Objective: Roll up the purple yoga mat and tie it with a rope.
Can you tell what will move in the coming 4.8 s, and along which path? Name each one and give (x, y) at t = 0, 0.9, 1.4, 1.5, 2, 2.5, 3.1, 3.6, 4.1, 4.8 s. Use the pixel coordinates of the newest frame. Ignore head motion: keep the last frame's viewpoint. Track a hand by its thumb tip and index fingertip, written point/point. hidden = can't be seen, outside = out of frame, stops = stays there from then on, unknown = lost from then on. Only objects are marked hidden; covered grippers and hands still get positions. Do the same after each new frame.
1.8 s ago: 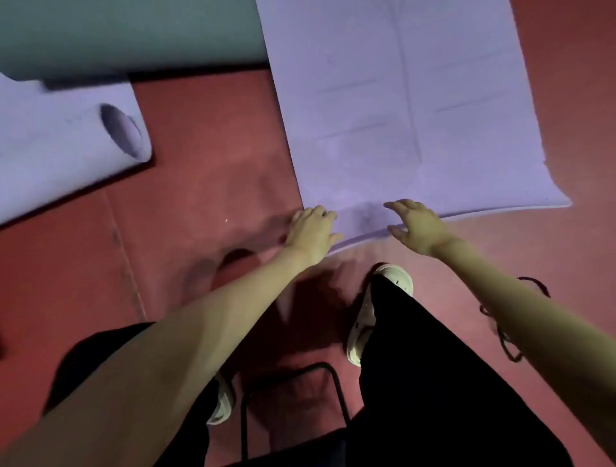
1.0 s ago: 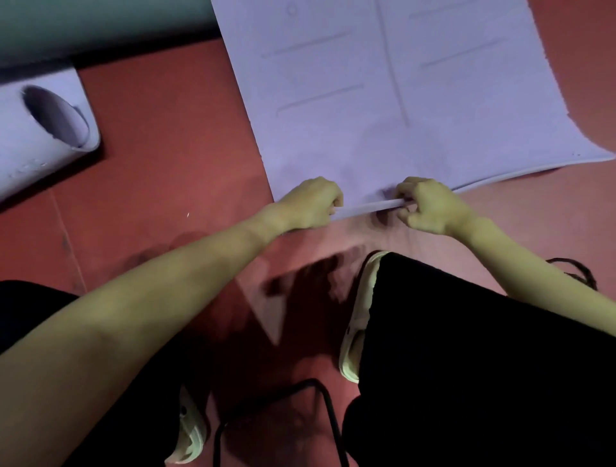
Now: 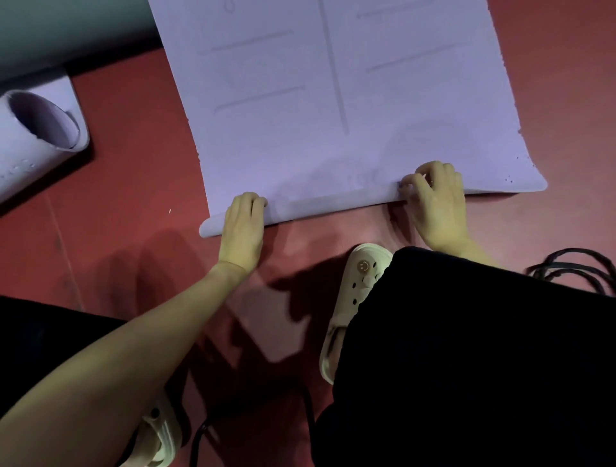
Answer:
purple yoga mat: (348, 108) (345, 102) (345, 106) (346, 107) (343, 111) (347, 125) (349, 119) (349, 106) (337, 107) (344, 122)
left hand: (247, 228)/(259, 209) (274, 218)/(275, 213) (281, 227)/(280, 219) (283, 227)/(280, 220) (278, 223)/(271, 209) (277, 223)/(284, 214) (285, 205)/(282, 208) (288, 203)/(285, 191) (291, 198)/(279, 196) (296, 179)/(292, 182)
right hand: (416, 187)/(411, 183) (401, 198)/(398, 195) (398, 199)/(396, 200) (396, 198)/(395, 198) (402, 196)/(398, 193) (418, 218)/(414, 213) (400, 184)/(397, 175) (394, 159)/(395, 161) (393, 153)/(396, 158) (384, 148)/(399, 153)

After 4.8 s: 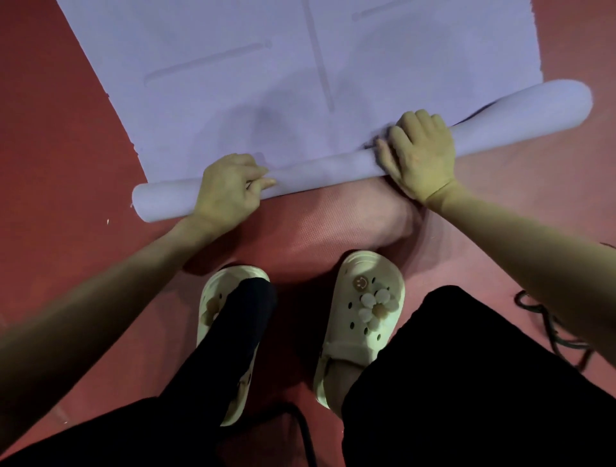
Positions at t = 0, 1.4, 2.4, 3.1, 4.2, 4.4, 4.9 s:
purple yoga mat: (325, 94) (312, 40) (310, 14) outside outside outside outside
left hand: (269, 176)/(264, 178) (271, 146)/(256, 147) (267, 129)/(257, 120) (268, 124)/(243, 115) (267, 95)/(238, 88) (263, 85)/(239, 77) (261, 92)/(236, 58)
right hand: (380, 133)/(398, 138) (350, 141)/(378, 113) (340, 124)/(365, 95) (338, 94)/(350, 69) (332, 70)/(354, 39) (330, 69)/(361, 42) (322, 68)/(358, 35)

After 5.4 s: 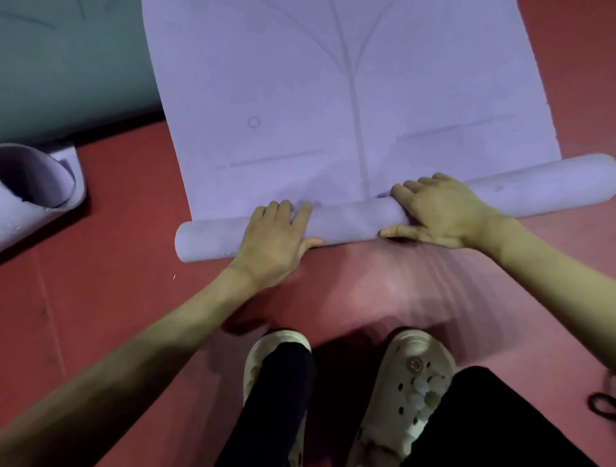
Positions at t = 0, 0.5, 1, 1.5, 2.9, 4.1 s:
purple yoga mat: (361, 125) (362, 148) (364, 148) (361, 136) (354, 97) (351, 59)
left hand: (319, 235)/(299, 207) (315, 258)/(299, 233) (313, 238)/(301, 216) (316, 231)/(298, 210) (314, 186)/(301, 165) (308, 165)/(287, 134)
right hand: (384, 233)/(396, 198) (373, 257)/(394, 223) (371, 245)/(376, 214) (370, 219)/(373, 194) (364, 193)/(381, 161) (355, 164)/(375, 122)

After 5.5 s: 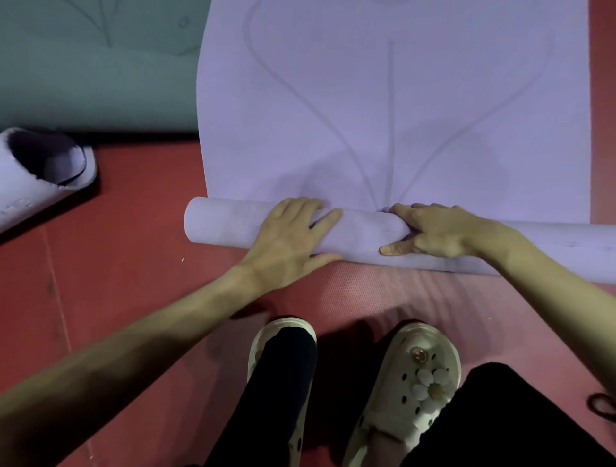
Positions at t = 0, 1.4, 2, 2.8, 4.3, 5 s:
purple yoga mat: (397, 140) (403, 97) (402, 84) (403, 58) (422, 124) (421, 113)
left hand: (338, 250)/(331, 208) (342, 218)/(341, 171) (343, 191)/(338, 147) (336, 173)/(342, 133) (344, 256)/(357, 198) (337, 246)/(348, 179)
right hand: (380, 247)/(379, 214) (392, 210)/(397, 157) (385, 199)/(397, 143) (393, 192)/(421, 128) (414, 272)/(402, 209) (412, 254)/(406, 190)

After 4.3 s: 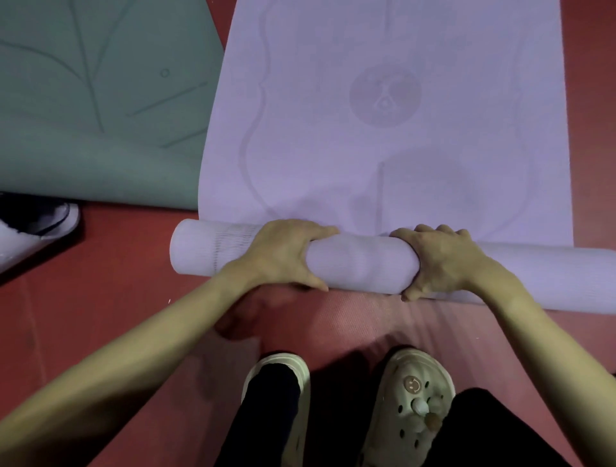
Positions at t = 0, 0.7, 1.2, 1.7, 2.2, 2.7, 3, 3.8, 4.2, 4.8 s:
purple yoga mat: (393, 159) (391, 150) (392, 142) (397, 125) (396, 111) (400, 94) (398, 86) (415, 92) (433, 160) (444, 150)
left hand: (331, 288)/(339, 230) (323, 277)/(328, 213) (332, 257)/(331, 210) (321, 247)/(329, 174) (326, 226)/(331, 181) (326, 219)/(325, 147) (332, 203)/(335, 144) (350, 212)/(355, 144) (363, 279)/(368, 214) (359, 280)/(365, 214)
right hand: (400, 299)/(383, 237) (396, 281)/(385, 219) (397, 272)/(399, 203) (397, 250)/(388, 189) (399, 245)/(406, 167) (391, 223)/(391, 155) (411, 217)/(415, 143) (417, 227)/(423, 153) (428, 304)/(434, 229) (432, 293)/(410, 235)

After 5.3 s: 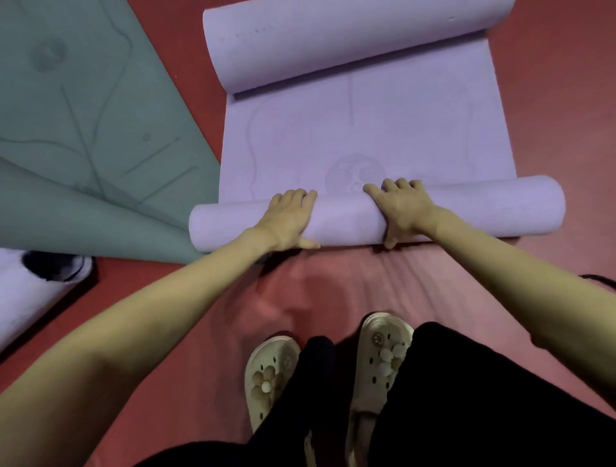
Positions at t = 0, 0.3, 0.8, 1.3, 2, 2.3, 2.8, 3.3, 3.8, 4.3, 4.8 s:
purple yoga mat: (366, 130) (357, 120) (347, 114) (352, 97) (357, 81) (358, 80) (402, 102) (406, 116) (410, 107) (410, 100) (393, 121)
left hand: (320, 247)/(312, 191) (327, 234)/(313, 186) (318, 209)/(308, 170) (319, 181)/(311, 158) (330, 175)/(315, 135) (328, 179)/(320, 129) (368, 200)/(363, 151) (365, 218)/(370, 157) (369, 195)/(367, 140) (368, 186)/(369, 120) (347, 217)/(353, 154)
right hand: (384, 250)/(366, 187) (383, 238)/(372, 184) (373, 224)/(366, 172) (368, 215)/(356, 153) (369, 190)/(357, 126) (373, 185)/(361, 127) (415, 214)/(408, 152) (423, 219)/(404, 169) (414, 208)/(415, 142) (411, 199)/(415, 123) (397, 209)/(400, 154)

